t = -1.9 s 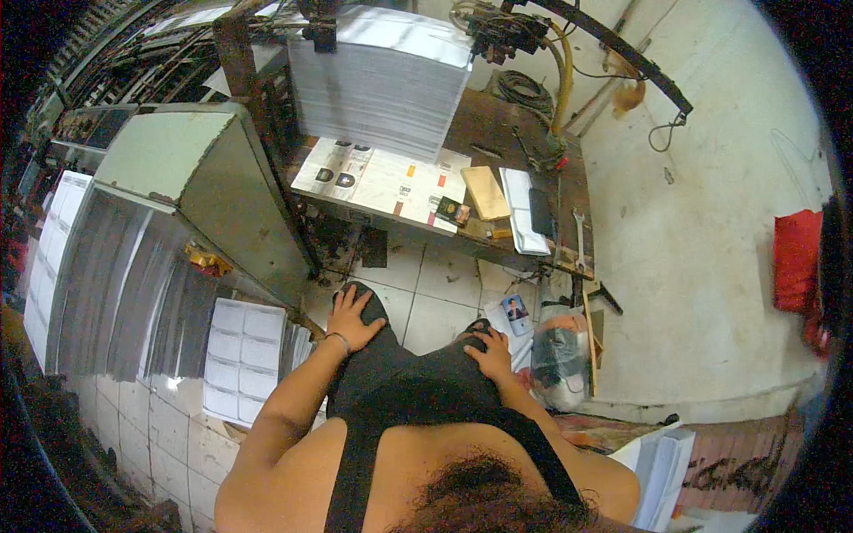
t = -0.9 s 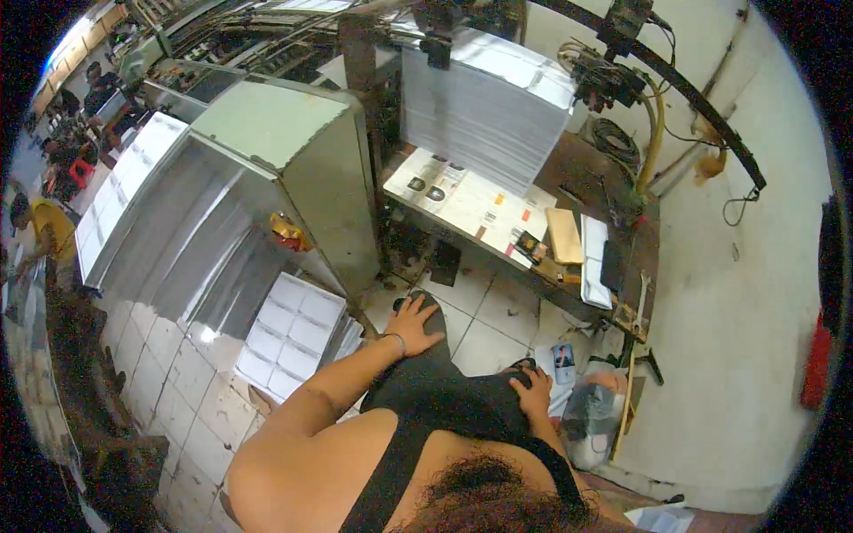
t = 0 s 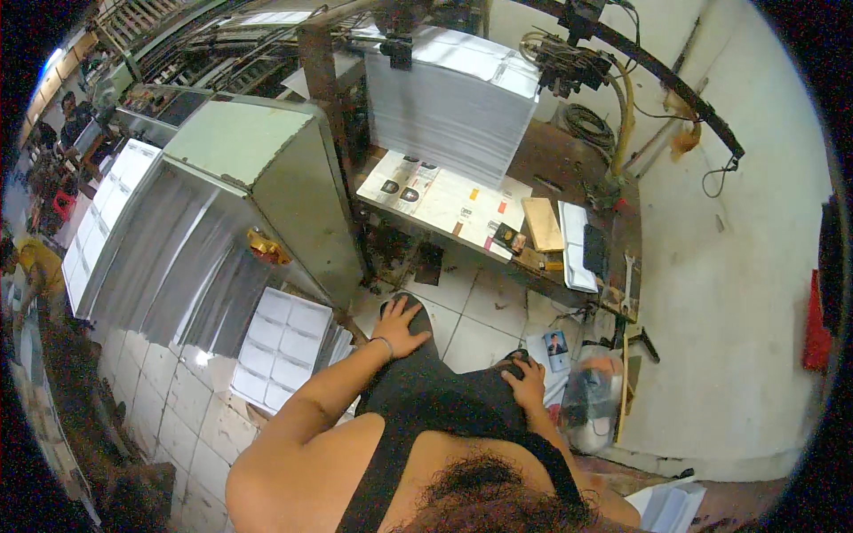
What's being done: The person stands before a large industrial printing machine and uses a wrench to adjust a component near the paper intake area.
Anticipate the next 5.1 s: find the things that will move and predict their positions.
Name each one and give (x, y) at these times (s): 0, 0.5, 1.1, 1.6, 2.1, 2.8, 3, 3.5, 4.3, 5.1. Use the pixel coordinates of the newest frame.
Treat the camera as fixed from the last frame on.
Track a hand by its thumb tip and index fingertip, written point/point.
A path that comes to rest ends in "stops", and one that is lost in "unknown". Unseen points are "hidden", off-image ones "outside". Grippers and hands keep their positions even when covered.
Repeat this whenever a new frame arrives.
left hand: (427, 337)/(418, 305) (426, 336)/(417, 306) (410, 510)/(518, 517) (513, 352)/(511, 342) (365, 394)/(427, 368) (365, 406)/(434, 373) (364, 405)/(435, 373) (345, 400)/(412, 369) unknown
right hand: (502, 377)/(516, 364) (501, 377)/(514, 363) (500, 378)/(512, 366) (499, 375)/(515, 362) (499, 375)/(514, 361) (498, 373)/(512, 361) (497, 367)/(509, 357) (488, 361)/(499, 357) (500, 357)/(508, 349) (498, 354)/(507, 348)

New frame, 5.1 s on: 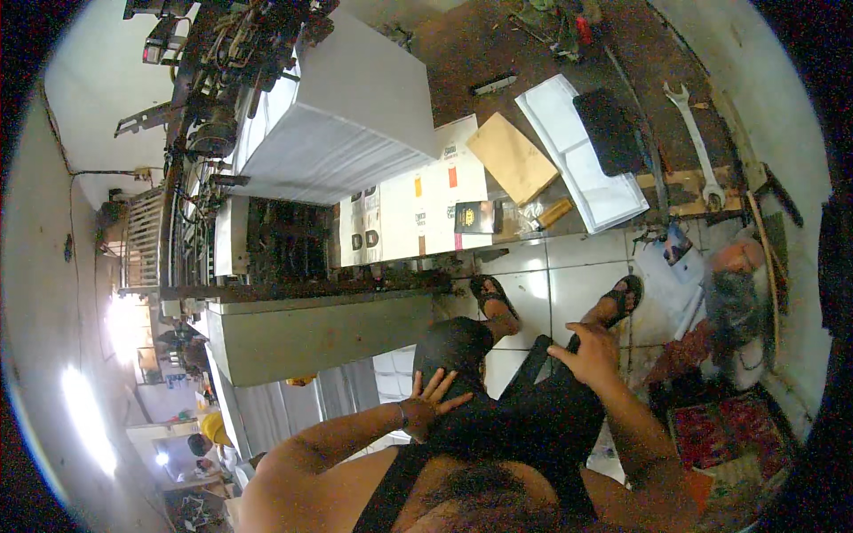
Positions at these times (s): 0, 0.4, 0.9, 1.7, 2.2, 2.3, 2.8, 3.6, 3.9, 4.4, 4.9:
left hand: (418, 438)/(471, 395) (427, 442)/(476, 392) (435, 438)/(476, 390) (453, 435)/(481, 384) (452, 436)/(480, 384) unknown
right hand: (550, 352)/(574, 325) (554, 350)/(575, 324) (564, 337)/(583, 316) (562, 385)/(579, 350) (562, 381)/(578, 349) (562, 381)/(579, 348) (561, 382)/(580, 348) (544, 388)/(563, 355) stops

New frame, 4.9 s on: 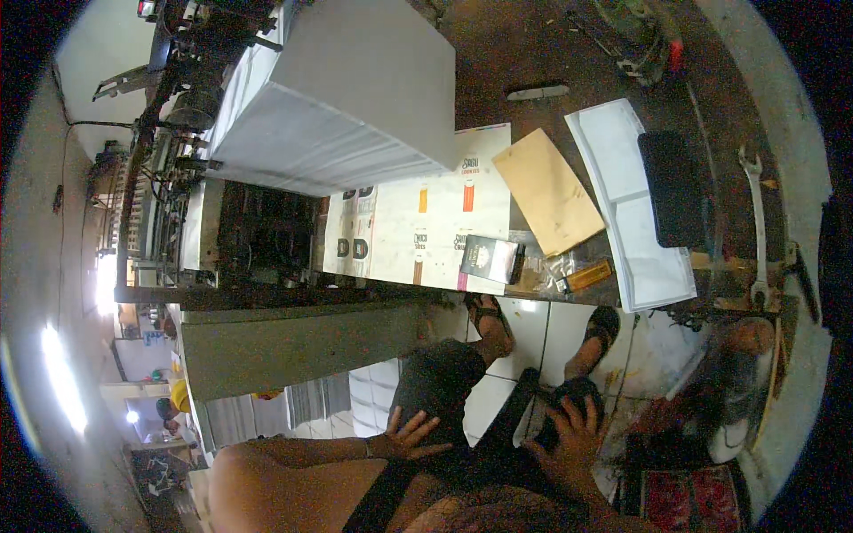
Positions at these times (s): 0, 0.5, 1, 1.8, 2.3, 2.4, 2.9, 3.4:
left hand: (429, 452)/(448, 444) (425, 451)/(448, 443) (428, 451)/(449, 444) (437, 449)/(453, 441) (443, 446)/(461, 440) (441, 442)/(461, 439) (409, 532)/(432, 508) unknown
right hand: (524, 444)/(550, 412) (525, 442)/(548, 408) (525, 442)/(551, 409) (530, 438)/(554, 405) (535, 433)/(559, 405) (536, 430)/(560, 402) (557, 405)/(582, 380) (571, 395)/(595, 372)

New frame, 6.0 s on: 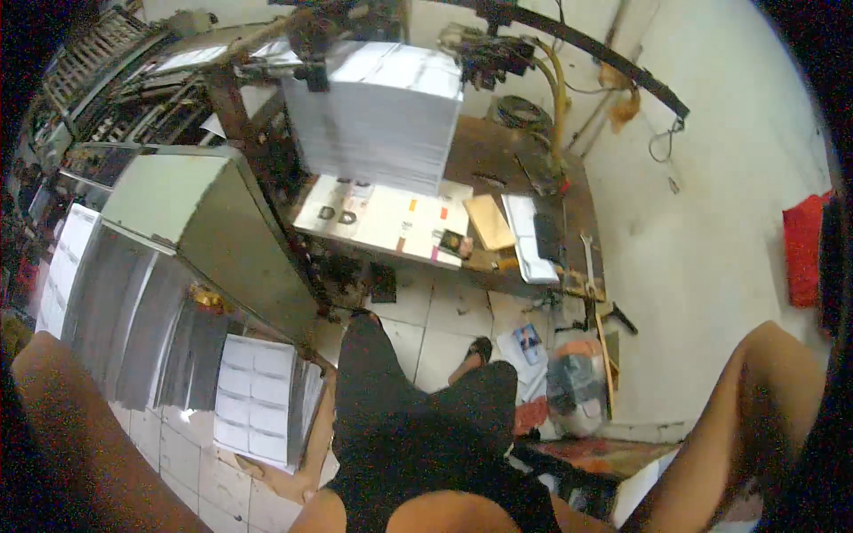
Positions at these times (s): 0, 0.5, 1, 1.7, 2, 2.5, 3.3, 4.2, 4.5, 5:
left hand: (291, 412)/(288, 380) (253, 383)/(238, 339) unknown

